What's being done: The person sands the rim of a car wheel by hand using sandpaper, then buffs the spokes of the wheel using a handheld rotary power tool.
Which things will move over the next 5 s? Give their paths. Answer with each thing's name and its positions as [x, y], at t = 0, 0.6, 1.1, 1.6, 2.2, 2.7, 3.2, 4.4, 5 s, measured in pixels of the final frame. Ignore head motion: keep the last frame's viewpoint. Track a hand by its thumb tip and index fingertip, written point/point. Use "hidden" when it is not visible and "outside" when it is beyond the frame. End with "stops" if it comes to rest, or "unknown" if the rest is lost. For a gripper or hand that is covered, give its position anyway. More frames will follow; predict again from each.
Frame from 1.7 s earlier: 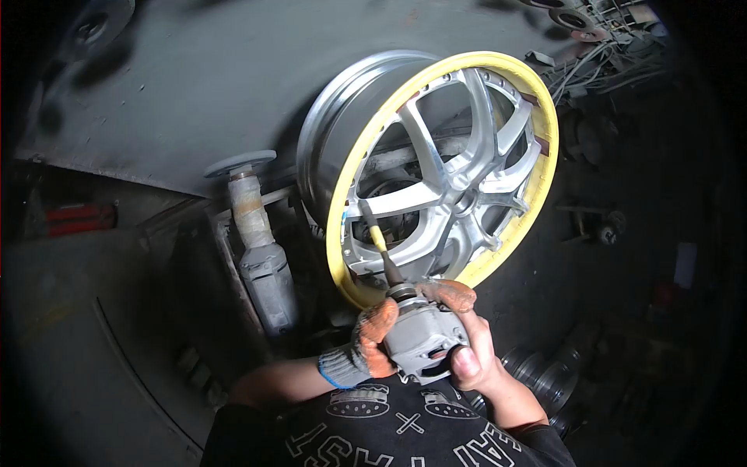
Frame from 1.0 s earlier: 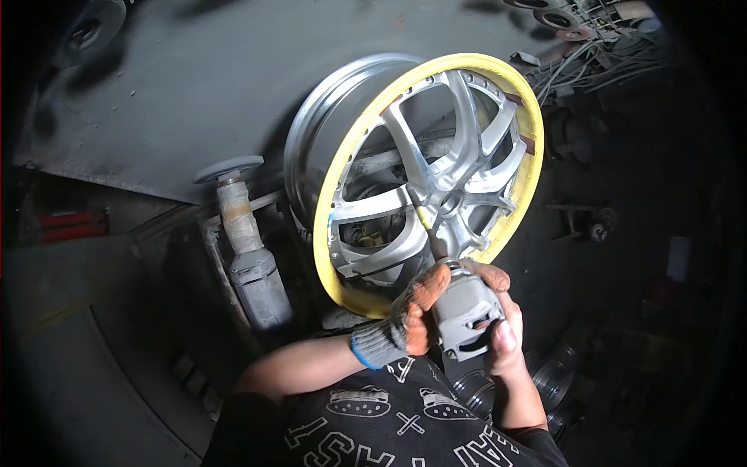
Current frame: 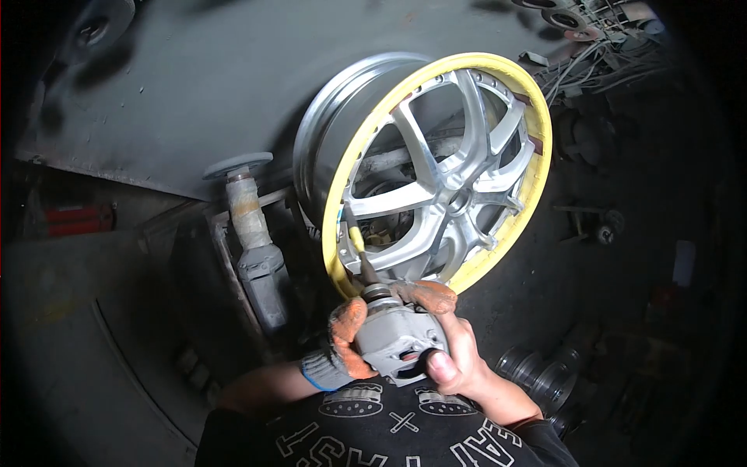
grey rotary power tool with yellow-taped buffing shaft: [391, 329] [456, 296] [385, 330] [477, 294] [399, 333] [452, 311] [435, 323] [428, 324] [474, 304]
left hand: [343, 297]/[438, 302] [425, 269]/[466, 277] [337, 306]/[428, 306] [438, 261]/[487, 273] [360, 307]/[443, 312] [407, 302]/[444, 278] [398, 307]/[427, 295] [397, 316]/[422, 297] [454, 277]/[497, 281]
right hand: [425, 356]/[415, 290] [507, 307]/[465, 269] [439, 338]/[407, 291] [523, 304]/[479, 267] [450, 345]/[417, 293] [495, 330]/[465, 280] [477, 340]/[453, 287] [472, 338]/[446, 286] [517, 314]/[480, 269]

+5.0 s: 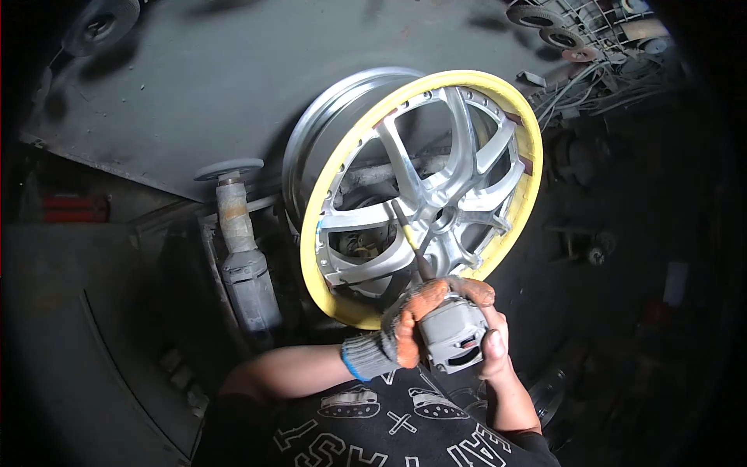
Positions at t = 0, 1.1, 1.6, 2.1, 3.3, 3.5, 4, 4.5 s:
grey rotary power tool with yellow-taped buffing shaft: [447, 321] [437, 312] [410, 321] [436, 304] [436, 305] [432, 305] [365, 336] [445, 297]
left hand: [427, 293]/[472, 300] [398, 285]/[450, 287] [373, 300]/[412, 300] [392, 289]/[447, 280] [395, 271]/[449, 285] [399, 276]/[441, 280] [338, 293]/[392, 302] [422, 257]/[470, 268]
right hand: [490, 334]/[457, 287] [481, 326]/[450, 279] [457, 332]/[427, 283] [485, 320]/[451, 271] [480, 322]/[452, 274] [475, 319]/[446, 277] [408, 351]/[390, 302] [486, 309]/[455, 269]

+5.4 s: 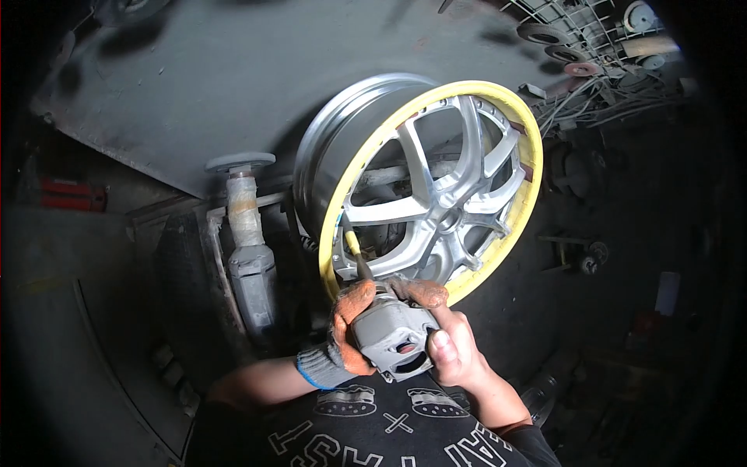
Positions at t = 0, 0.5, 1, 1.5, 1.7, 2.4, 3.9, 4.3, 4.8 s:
grey rotary power tool with yellow-taped buffing shaft: [384, 323] [459, 294] [404, 325] [451, 329] [490, 322] [475, 311] [465, 317] [465, 313] [407, 332]
left hand: [361, 284]/[420, 293] [419, 263]/[469, 272] [372, 313]/[413, 298] [413, 387]/[488, 308] [428, 397]/[508, 328] unknown
right hand: [439, 335]/[411, 285] [509, 298]/[466, 267] [452, 331]/[422, 285] [507, 340]/[448, 305] [522, 348]/[488, 301] [449, 335]/[463, 291] [452, 349]/[476, 298] [457, 350]/[477, 291] [422, 366]/[428, 305]

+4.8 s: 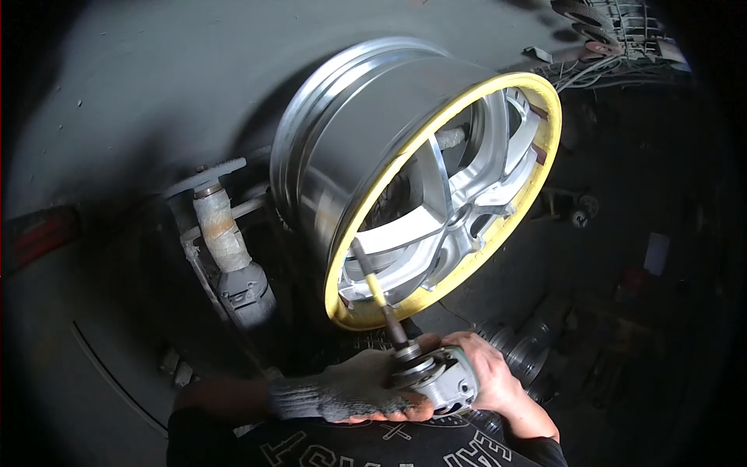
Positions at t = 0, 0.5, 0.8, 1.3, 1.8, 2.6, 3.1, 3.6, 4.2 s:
grey rotary power tool with yellow-taped buffing shaft: [430, 374] [481, 349] [477, 346] [424, 379] [454, 369] [423, 382] [460, 360] [468, 338] [412, 381]
left hand: [427, 394]/[437, 367] [449, 326]/[494, 329] [452, 336]/[484, 319] [423, 377]/[440, 349] [426, 354]/[458, 333] [425, 374]/[434, 350] [442, 353]/[457, 324] [469, 339]/[480, 314] [427, 392]/[428, 343]
right hand: [441, 392]/[449, 343] [478, 371]/[499, 322] [478, 365]/[497, 319] [444, 396]/[453, 347] [466, 385]/[483, 342] [440, 394]/[453, 352] [473, 376]/[487, 336] [470, 352]/[487, 314] [437, 386]/[444, 350]

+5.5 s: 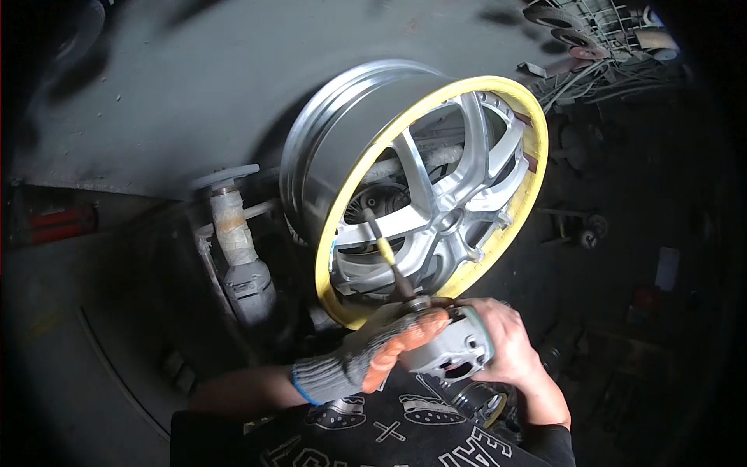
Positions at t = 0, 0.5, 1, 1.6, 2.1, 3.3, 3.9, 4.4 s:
grey rotary power tool with yellow-taped buffing shaft: [441, 340] [465, 318] [436, 338] [451, 348] [402, 361] [442, 352] [410, 359] [441, 348]
left hand: [414, 321]/[432, 310] [434, 307]/[461, 286] [415, 324]/[433, 309] [431, 330]/[453, 316] [396, 344]/[409, 328] [424, 327]/[446, 317] [383, 339]/[410, 324] [420, 327]/[444, 315]
right hand: [464, 363]/[463, 307] [485, 344]/[487, 286] [467, 358]/[463, 303] [469, 370]/[474, 316] [437, 379]/[437, 330] [463, 375]/[471, 324] [441, 384]/[445, 328] [465, 380]/[469, 319]

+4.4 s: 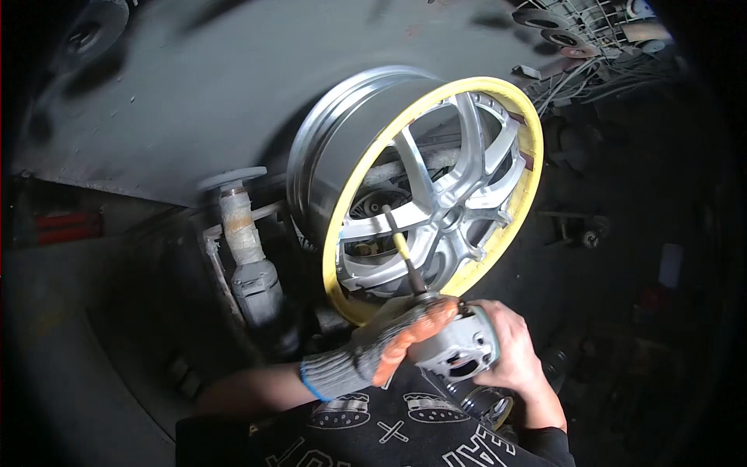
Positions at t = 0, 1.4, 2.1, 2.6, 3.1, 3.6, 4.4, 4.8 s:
grey rotary power tool with yellow-taped buffing shaft: [446, 336] [471, 315] [394, 349] [471, 323] [394, 359] [472, 324] [441, 327] [471, 303]
left hand: [424, 313]/[447, 304] [453, 298]/[472, 287] [378, 326]/[407, 318] [460, 305]/[473, 295] [391, 343]/[411, 330] [465, 302]/[480, 300] [422, 298]/[441, 297] [451, 276]/[465, 263]
right hand: [470, 369]/[472, 307] [484, 343]/[488, 291] [441, 373]/[433, 315] [485, 349]/[491, 299] [429, 381]/[428, 329] [482, 349]/[490, 298] [461, 352]/[465, 295] [477, 337]/[488, 277]

